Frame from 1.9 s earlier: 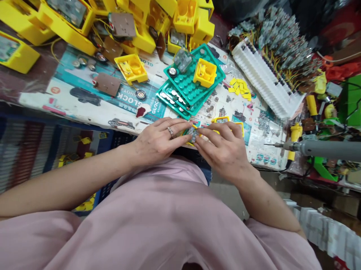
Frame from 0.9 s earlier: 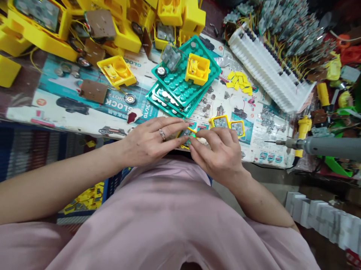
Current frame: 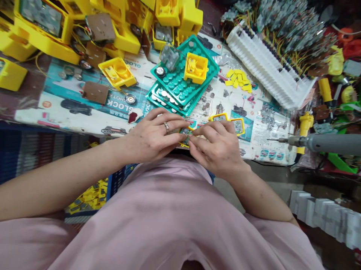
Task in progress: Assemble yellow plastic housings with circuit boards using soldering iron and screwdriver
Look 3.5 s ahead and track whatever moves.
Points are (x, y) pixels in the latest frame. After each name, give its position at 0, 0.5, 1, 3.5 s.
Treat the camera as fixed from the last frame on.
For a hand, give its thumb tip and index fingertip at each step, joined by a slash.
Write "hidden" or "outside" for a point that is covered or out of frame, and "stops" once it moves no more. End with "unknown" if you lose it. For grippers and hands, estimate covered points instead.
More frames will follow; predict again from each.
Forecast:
yellow housing with fitted circuit board: (186, 137) (192, 134) (192, 134) (206, 138)
grey electric screwdriver: (324, 143) (324, 143) (324, 143) (352, 132)
left hand: (179, 142)/(185, 139) (185, 141)/(189, 136) (184, 142)/(190, 137) (199, 145)/(205, 140)
right hand: (188, 142)/(189, 141) (221, 98)/(217, 99) (206, 93)/(204, 95) unknown

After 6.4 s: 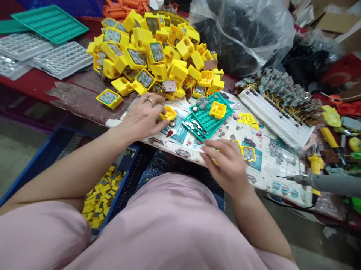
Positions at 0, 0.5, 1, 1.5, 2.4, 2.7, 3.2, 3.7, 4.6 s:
yellow plastic housing: (168, 114) (158, 102) (190, 144) (194, 148) (194, 151) (194, 150) stops
brown circuit board with grey buttons: hidden (166, 129) (183, 160) hidden hidden hidden (174, 155) (175, 153) hidden
left hand: (168, 120)/(163, 113) (152, 105)/(155, 94) (184, 149)/(193, 134) (191, 155)/(196, 132) (189, 153)/(201, 134) (190, 153)/(201, 133) (182, 161)/(183, 138) (187, 159)/(189, 140) (196, 154)/(201, 133)
right hand: (195, 152)/(191, 147) (169, 134)/(163, 130) (191, 167)/(187, 163) (200, 144)/(195, 143) (203, 146)/(200, 149) (204, 147)/(200, 149) (209, 147)/(205, 144) (202, 151)/(199, 151) (206, 148)/(203, 149)

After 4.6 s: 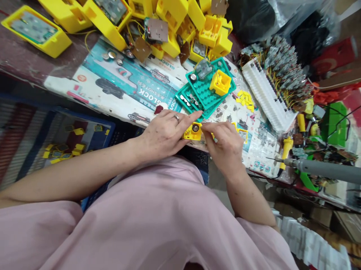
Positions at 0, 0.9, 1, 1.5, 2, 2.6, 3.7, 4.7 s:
brown circuit board with grey buttons: hidden hidden hidden hidden hidden hidden (173, 138) (209, 136)
left hand: (192, 137)/(201, 112) (191, 137)/(201, 113) (190, 137)/(201, 113) (190, 137)/(202, 113) (190, 138)/(200, 114) (190, 138)/(198, 118) (171, 141)/(170, 131) (186, 136)/(205, 122)
right hand: (205, 130)/(201, 132) (200, 130)/(194, 133) (199, 130)/(194, 135) (198, 129)/(198, 123) (204, 127)/(198, 122) (198, 131)/(197, 129) (193, 140)/(196, 127) (211, 148)/(211, 137)

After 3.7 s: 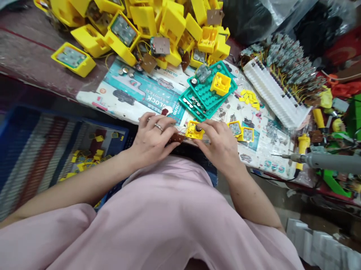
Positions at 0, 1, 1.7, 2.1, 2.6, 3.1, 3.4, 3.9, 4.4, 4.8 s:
brown circuit board with grey buttons: (177, 138) (211, 134) (209, 132) (209, 132) (209, 131) (205, 133) (210, 136) (208, 132) (207, 129) (204, 130)
left hand: (175, 140)/(175, 131) (190, 136)/(207, 121) (200, 131)/(199, 133) (198, 136)/(203, 131) (199, 143)/(204, 134) (194, 141)/(200, 128) (195, 138)/(203, 132) (193, 141)/(202, 137) (194, 140)/(202, 137) (196, 144)/(200, 127)
right hand: (196, 139)/(198, 126) (214, 145)/(213, 134) (218, 138)/(213, 134) (217, 137)/(213, 134) (213, 132)/(211, 129) (214, 139)/(206, 137) (216, 141)/(210, 138) (204, 125)/(203, 123) (205, 133)/(198, 117) (204, 138)/(201, 125)

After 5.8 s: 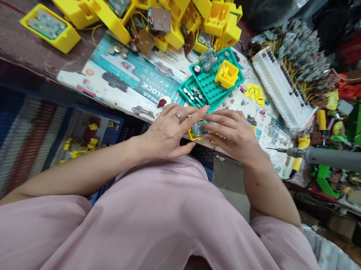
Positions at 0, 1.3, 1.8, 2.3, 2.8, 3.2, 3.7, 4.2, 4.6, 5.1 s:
left hand: (195, 142)/(212, 107) (194, 136)/(203, 102) (193, 137)/(195, 129) (189, 135)/(194, 128) (188, 135)/(200, 125) (189, 134)/(198, 124) (186, 135)/(196, 128) (186, 134)/(194, 128) stops
right hand: (204, 135)/(201, 128) (198, 137)/(195, 131) (195, 138)/(195, 130) (199, 133)/(201, 124) (200, 131)/(200, 122) (198, 130)/(199, 124) (197, 129)/(201, 125) (197, 130)/(201, 126) (198, 129)/(200, 125) (199, 126)/(203, 131)

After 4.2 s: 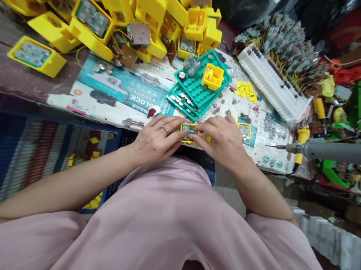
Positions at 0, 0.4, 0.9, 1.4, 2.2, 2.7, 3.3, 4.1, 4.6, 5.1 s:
yellow plastic housing: (189, 133) (189, 133) (189, 133) (190, 133) (191, 134) (190, 133) (190, 133) (190, 133) (190, 134) (204, 133)
brown circuit board with grey buttons: (189, 132) (189, 132) (189, 133) (190, 132) (191, 134) (190, 133) (191, 132) (190, 133) (190, 133) (204, 133)
grey electric screwdriver: (324, 150) (324, 150) (324, 150) (324, 150) (324, 150) (324, 150) (324, 150) (324, 150) outside outside
left hand: (179, 141)/(186, 133) (180, 140)/(187, 132) (180, 140)/(186, 134) (182, 140)/(187, 133) (180, 140)/(188, 133) (180, 139)/(187, 133) (180, 139)/(185, 138) (178, 142)/(186, 134) (185, 144)/(195, 132) (198, 140)/(206, 127)
right hand: (190, 135)/(194, 130) (190, 134)/(193, 129) (191, 131)/(196, 136) (189, 135)/(197, 134) (192, 132)/(199, 135) (193, 135)/(193, 130) (193, 140)/(190, 134) (222, 143)/(215, 137) outside (339, 171)/(297, 107)

